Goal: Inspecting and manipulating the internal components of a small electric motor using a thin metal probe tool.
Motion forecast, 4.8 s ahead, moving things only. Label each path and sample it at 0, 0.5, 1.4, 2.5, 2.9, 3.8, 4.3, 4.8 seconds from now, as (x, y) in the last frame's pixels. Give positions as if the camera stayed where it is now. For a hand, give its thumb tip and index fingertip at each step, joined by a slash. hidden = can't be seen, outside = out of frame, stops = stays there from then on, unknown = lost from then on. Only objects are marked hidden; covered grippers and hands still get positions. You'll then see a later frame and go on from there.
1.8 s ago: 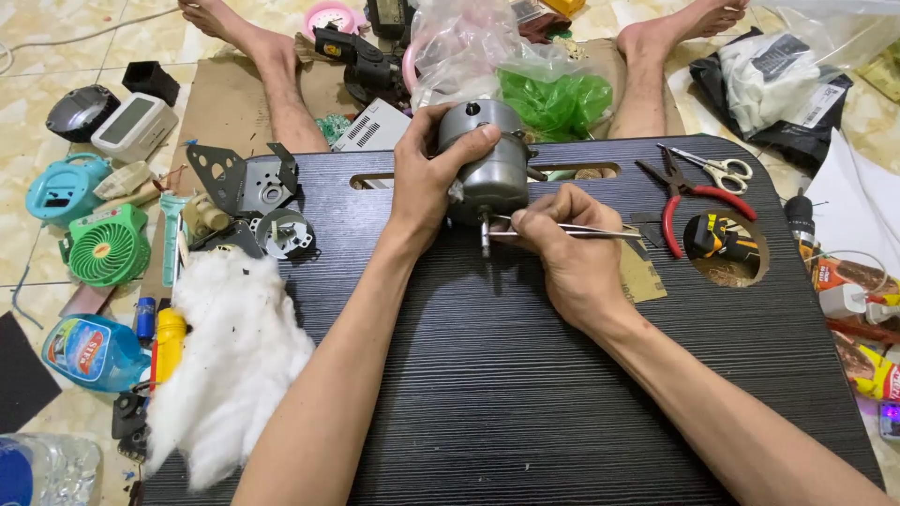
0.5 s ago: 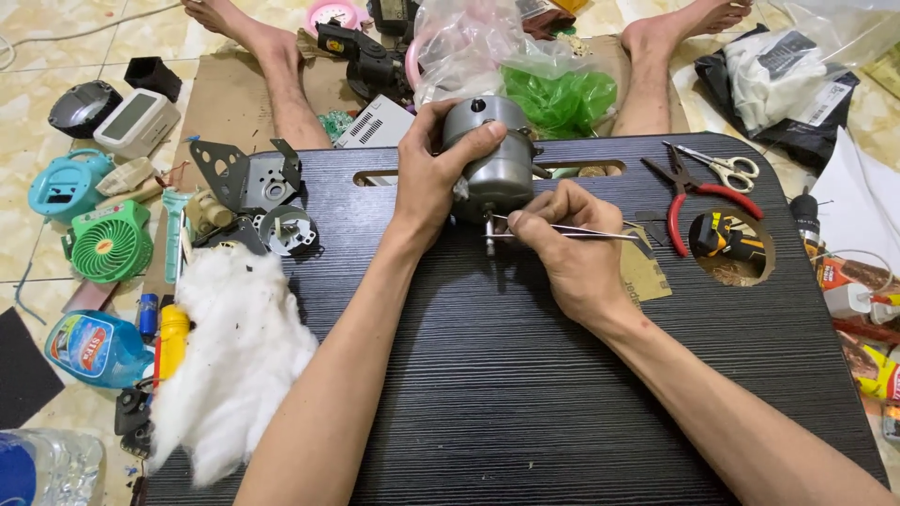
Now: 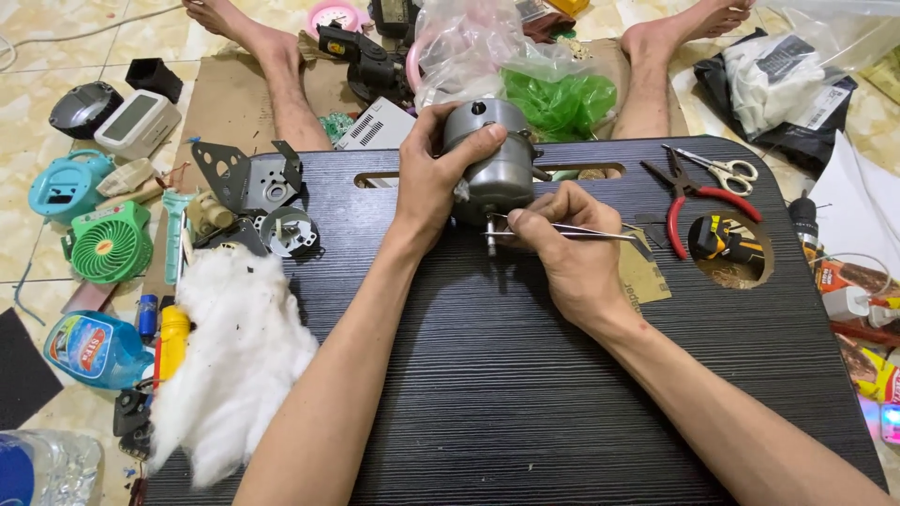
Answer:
right hand: (506, 215)/(532, 235) (518, 221)/(549, 233) (521, 216)/(552, 229) (524, 215)/(551, 228) (526, 217)/(560, 233) (522, 217)/(550, 229) stops

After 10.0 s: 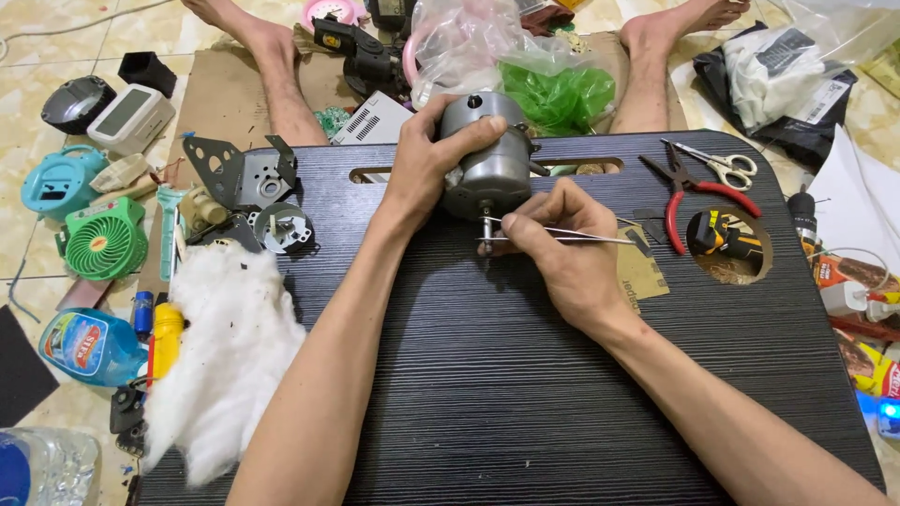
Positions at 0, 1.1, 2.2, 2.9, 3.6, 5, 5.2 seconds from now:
thin metal tweezers: (564, 233) (561, 241) (565, 232) (583, 213) (567, 204) stops
right hand: (510, 223)/(537, 236) (512, 221)/(541, 235) (516, 217)/(534, 222) (543, 210)/(556, 209) (543, 199)/(555, 197) (547, 206)/(541, 187) (540, 201)/(553, 199)

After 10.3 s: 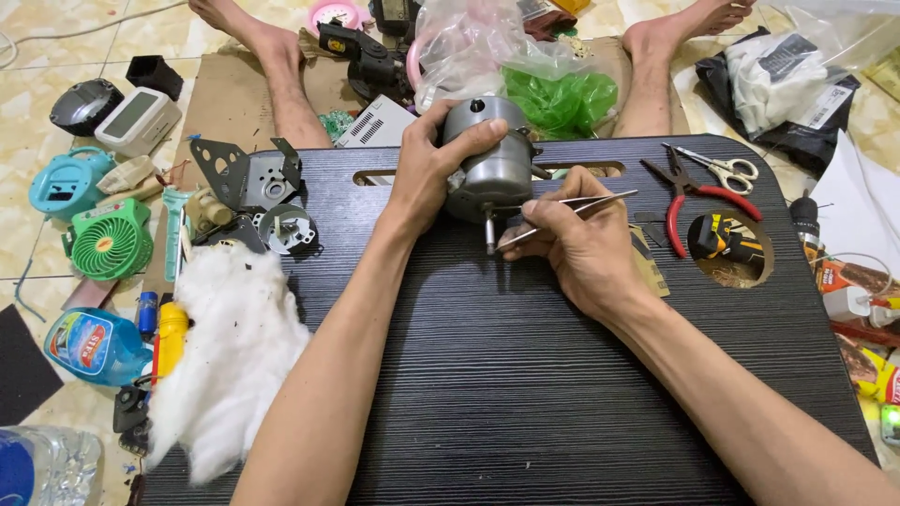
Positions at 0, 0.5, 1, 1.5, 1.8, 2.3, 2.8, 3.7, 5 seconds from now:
gray cylindrical electric motor: (487, 157) (485, 159) (487, 158) (487, 156) (485, 156) (484, 158) (445, 156) (449, 206) (453, 214)
thin metal tweezers: (568, 208) (568, 209) (567, 211) (567, 207) (587, 204) (568, 215) (582, 196) (587, 196) (594, 190)
left hand: (516, 129)/(494, 115) (497, 134)/(486, 110) (498, 135)/(487, 112) (516, 128)/(493, 113) (497, 131)/(481, 101) (495, 132)/(475, 103) (450, 113)/(398, 112) (472, 194)/(386, 186) (433, 183)/(400, 175)
right hand: (527, 203)/(559, 209) (534, 208)/(556, 204) (532, 213)/(554, 210) (526, 202)/(557, 205) (552, 208)/(579, 206) (531, 221)/(549, 212) (552, 192)/(576, 193) (544, 180)/(568, 190) (559, 177)/(577, 177)

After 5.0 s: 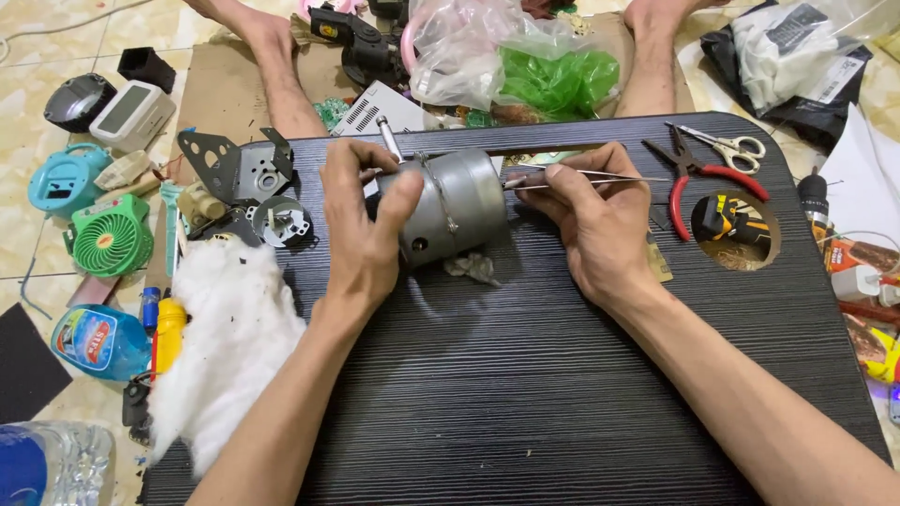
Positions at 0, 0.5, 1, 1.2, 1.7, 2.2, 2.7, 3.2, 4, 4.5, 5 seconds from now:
gray cylindrical electric motor: (443, 205) (445, 205) (445, 209) (441, 209) (443, 218) (443, 220) (447, 238) (445, 242) (447, 197) (445, 183) (447, 172)
left hand: (420, 174)/(388, 167) (405, 152)/(374, 132) (409, 153)/(402, 131) (376, 133)/(431, 151) (344, 97)/(432, 125) (359, 109)/(412, 117) (390, 116)/(452, 135) (377, 119)/(452, 145) (455, 172)/(426, 131) (445, 143)/(420, 109) (457, 119)/(451, 100)
right hand: (552, 165)/(571, 163) (548, 161)/(567, 158) (542, 159)/(564, 153) (546, 162)/(566, 158) (556, 172)/(574, 163) (558, 165)/(575, 157) (549, 176)/(567, 167) (557, 170)/(572, 162) (559, 170)/(579, 167) (536, 190)/(570, 192) (533, 195)/(560, 196)

